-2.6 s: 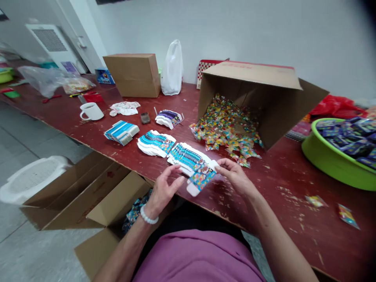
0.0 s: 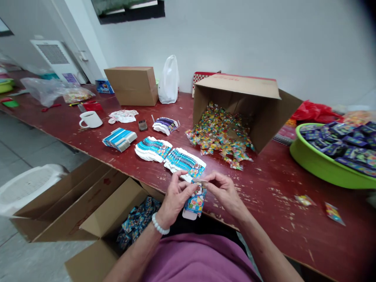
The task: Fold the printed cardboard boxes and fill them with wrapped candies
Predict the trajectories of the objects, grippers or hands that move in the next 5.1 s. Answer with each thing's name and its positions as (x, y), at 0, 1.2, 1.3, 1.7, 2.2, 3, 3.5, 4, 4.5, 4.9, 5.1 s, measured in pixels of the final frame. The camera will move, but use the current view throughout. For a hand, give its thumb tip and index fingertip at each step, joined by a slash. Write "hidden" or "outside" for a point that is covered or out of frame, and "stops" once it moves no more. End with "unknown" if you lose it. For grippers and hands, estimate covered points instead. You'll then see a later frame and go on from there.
blue printed candy box: (195, 201) (197, 200) (197, 202) (194, 207) (156, 238) (195, 202) (197, 199) (190, 200) stops
colorful wrapped candy packet: (236, 165) (236, 165) (236, 165) (236, 164) (233, 169) (204, 191) hidden hidden hidden hidden hidden
left hand: (197, 186)/(192, 176) (199, 181)/(204, 178) (199, 181)/(204, 178) (201, 199)/(197, 193) (156, 242)/(161, 231) (198, 209)/(204, 198) (202, 202)/(207, 194) (192, 183)/(197, 186) (191, 180)/(197, 187) stops
right hand: (203, 183)/(203, 185) (204, 188)/(202, 194) (203, 190)/(202, 195) (235, 163)/(237, 162) (236, 169)/(238, 169) (212, 184)/(205, 187) (210, 181)/(205, 178) (200, 193)/(196, 193) (198, 186)/(202, 180) (198, 187)/(195, 185) (199, 186)/(198, 183)

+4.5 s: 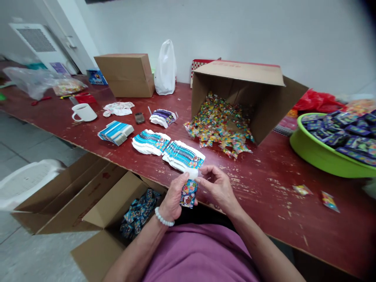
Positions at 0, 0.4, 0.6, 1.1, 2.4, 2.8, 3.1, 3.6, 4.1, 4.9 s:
blue printed candy box: (189, 192) (189, 193) (189, 193) (189, 194) (189, 191) (188, 193) (146, 200) hidden hidden hidden
blue printed candy box: (196, 161) (196, 161) (196, 161) (196, 161) (196, 161) (196, 161) (196, 161) (194, 162) (186, 185) (190, 180)
left hand: (189, 173)/(196, 179) (188, 172)/(196, 179) (188, 172)/(196, 178) (186, 171)/(198, 175) (190, 174)/(194, 175) (188, 178)/(190, 183) (148, 184)/(150, 188) (124, 200)/(122, 204) (185, 189)/(198, 186) (202, 188)/(203, 186)
right hand: (196, 179)/(200, 173) (196, 180)/(193, 178) (197, 179)/(197, 175) (196, 181)/(192, 180) (186, 205)/(189, 180) (185, 200)/(185, 176) (198, 164)/(202, 156) (198, 161)/(204, 158) (202, 170)/(205, 170) (199, 178)/(200, 182)

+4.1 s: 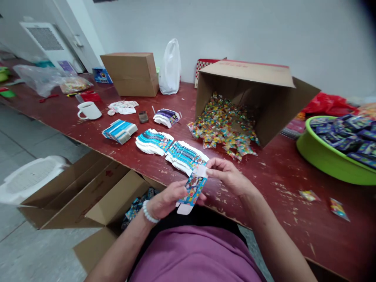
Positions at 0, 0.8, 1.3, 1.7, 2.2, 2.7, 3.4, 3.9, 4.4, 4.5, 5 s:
blue printed candy box: (193, 189) (197, 184) (202, 189) (203, 195) (195, 198) (197, 198) (194, 192) (169, 214) (179, 203) (191, 199) (207, 201)
left hand: (190, 192)/(203, 189) (206, 190)/(207, 188) (198, 187)/(194, 173) (200, 182)/(199, 180) (192, 175)/(204, 179) (194, 176)/(210, 185) (198, 187)/(196, 177) (165, 212)/(164, 203) (179, 204)/(177, 198) (190, 201)/(188, 193) (209, 202)/(208, 188)
right hand: (207, 172)/(209, 172) (203, 180)/(204, 184) (204, 178)/(203, 173) (205, 177)/(205, 170) (203, 183)/(203, 187) (202, 181)/(204, 183) (241, 151)/(243, 147) (238, 155)/(239, 154) (241, 156)/(243, 154) (238, 157)/(239, 155) (210, 184)/(208, 183)

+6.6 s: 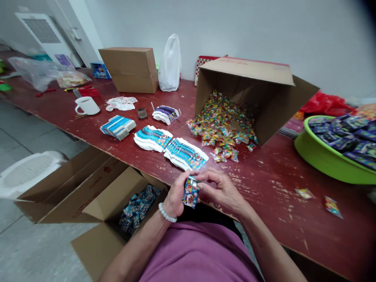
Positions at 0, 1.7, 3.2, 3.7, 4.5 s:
blue printed candy box: (198, 161) (198, 161) (193, 178) (196, 180) (195, 189)
left hand: (191, 171)/(200, 172) (138, 187)/(129, 180) (204, 184)/(205, 184) (197, 181)/(190, 166) (193, 172)/(196, 172)
right hand: (198, 184)/(195, 184) (197, 165)/(203, 152) (199, 177)/(200, 182) (201, 174)/(201, 165) (202, 174)/(202, 176)

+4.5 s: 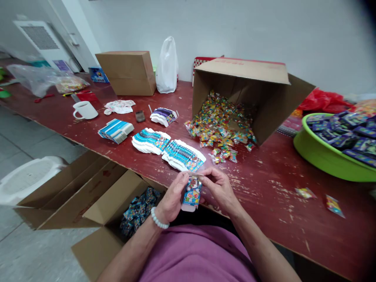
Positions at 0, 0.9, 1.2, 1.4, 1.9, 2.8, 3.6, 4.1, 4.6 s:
blue printed candy box: (192, 193) (187, 195) (186, 191) (184, 191) (154, 221) (188, 188) (187, 191) stops
colorful wrapped candy packet: (216, 159) (216, 159) (216, 159) (214, 159) (229, 158) hidden hidden hidden hidden
left hand: (190, 174)/(193, 175) (188, 174)/(198, 178) (192, 183)/(191, 174) (190, 188)/(186, 180) (150, 220)/(151, 211) (197, 194)/(195, 181) (191, 176)/(195, 172) (189, 177)/(196, 172) (191, 173)/(201, 172)
right hand: (199, 176)/(199, 178) (193, 186)/(190, 187) (202, 173)/(197, 167) (213, 165)/(212, 156) (230, 159)/(227, 154) (207, 172)/(206, 167) (193, 182)/(193, 169) (194, 182)/(194, 183) (193, 181)/(195, 182)

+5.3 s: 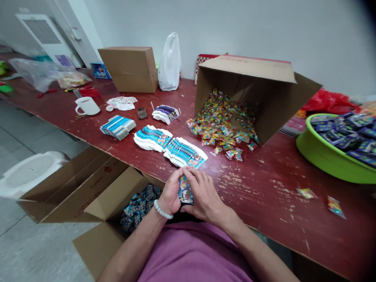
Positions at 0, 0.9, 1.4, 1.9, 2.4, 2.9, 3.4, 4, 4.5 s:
blue printed candy box: (186, 190) (158, 191) hidden hidden hidden hidden hidden hidden hidden
blue printed candy box: (197, 160) (197, 160) (197, 162) (186, 182) (187, 191) (186, 181) (192, 180) (193, 190) (188, 189)
left hand: (186, 170)/(193, 166) (158, 179)/(158, 173) (148, 182)/(148, 177) (183, 181)/(192, 176) (190, 197)/(200, 197) (199, 185)/(200, 185) (194, 181)/(189, 166) (194, 177)/(188, 168) (189, 169)/(201, 172)
right hand: (184, 205)/(183, 172) (173, 194)/(177, 161) (193, 168)/(202, 153) (199, 168)/(199, 165) (197, 174)/(194, 160) (194, 177)/(193, 180) (197, 173)/(200, 168) (199, 173)/(199, 175) (197, 178)/(198, 181)

